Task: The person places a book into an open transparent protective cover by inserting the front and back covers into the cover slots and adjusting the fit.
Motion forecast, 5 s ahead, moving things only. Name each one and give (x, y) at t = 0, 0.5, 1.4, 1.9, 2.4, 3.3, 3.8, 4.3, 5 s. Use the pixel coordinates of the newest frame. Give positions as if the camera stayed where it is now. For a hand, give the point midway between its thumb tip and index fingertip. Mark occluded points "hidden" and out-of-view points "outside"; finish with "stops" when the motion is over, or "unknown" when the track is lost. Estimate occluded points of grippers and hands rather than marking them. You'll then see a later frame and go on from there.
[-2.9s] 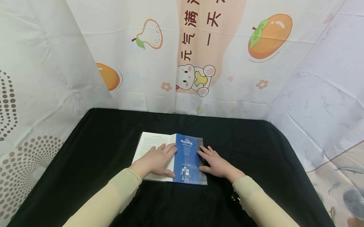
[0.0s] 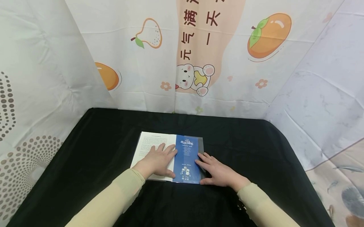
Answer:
transparent book cover: (201, 159) (202, 159) (201, 158) (201, 158) (201, 158) (201, 158) (201, 157) (202, 154) (200, 150)
right hand: (200, 173) (200, 175) (201, 178) (202, 177) (204, 178) (203, 165) (204, 157) (205, 154) (200, 157)

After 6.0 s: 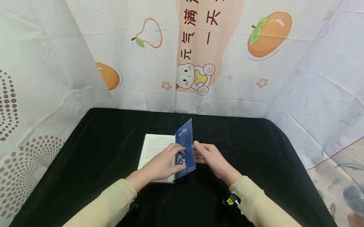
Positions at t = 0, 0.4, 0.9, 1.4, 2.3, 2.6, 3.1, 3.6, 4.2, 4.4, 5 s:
blue paperback book: (168, 155) (163, 156) (161, 157) (160, 155) (157, 155) stops
transparent book cover: (192, 145) (180, 142) hidden hidden hidden hidden hidden hidden hidden hidden hidden
left hand: (189, 158) (184, 148) (175, 147) (163, 148) (145, 157) (144, 159) (142, 159) (146, 146) (149, 144) (149, 144) (151, 149)
right hand: (194, 147) (186, 152) (180, 163) (179, 175) (177, 180) (177, 181) unknown

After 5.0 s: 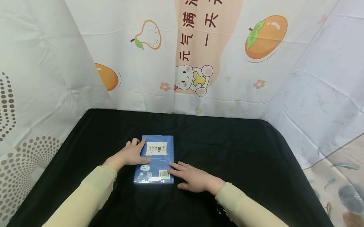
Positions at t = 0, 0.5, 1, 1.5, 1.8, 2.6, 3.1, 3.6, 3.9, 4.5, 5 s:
blue paperback book: (155, 159) (155, 161) (155, 161) (158, 162) (158, 159) (168, 151) (171, 141) (172, 140) (173, 142) (177, 148) (180, 153)
left hand: (150, 150) (144, 160) (144, 160) (146, 160) (147, 159) (165, 156) (173, 139) (173, 138) (168, 140) (169, 143) (172, 149)
right hand: (175, 180) (175, 180) (176, 172) (176, 167) (180, 158) (181, 156) (182, 154) (174, 160) (173, 162) (195, 145) (197, 152)

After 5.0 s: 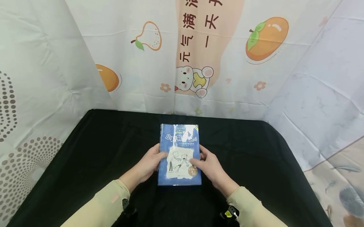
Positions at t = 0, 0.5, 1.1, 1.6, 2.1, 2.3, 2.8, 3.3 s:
blue paperback book: (180, 154) (182, 158) (181, 161) (180, 162) (180, 162) (180, 162) (181, 157) (182, 155)
left hand: (172, 150) (172, 154) (169, 158) (173, 166) (173, 179) (173, 178) (174, 173) unknown
right hand: (196, 153) (197, 158) (197, 160) (191, 162) (191, 182) (192, 181) (193, 176) (193, 174)

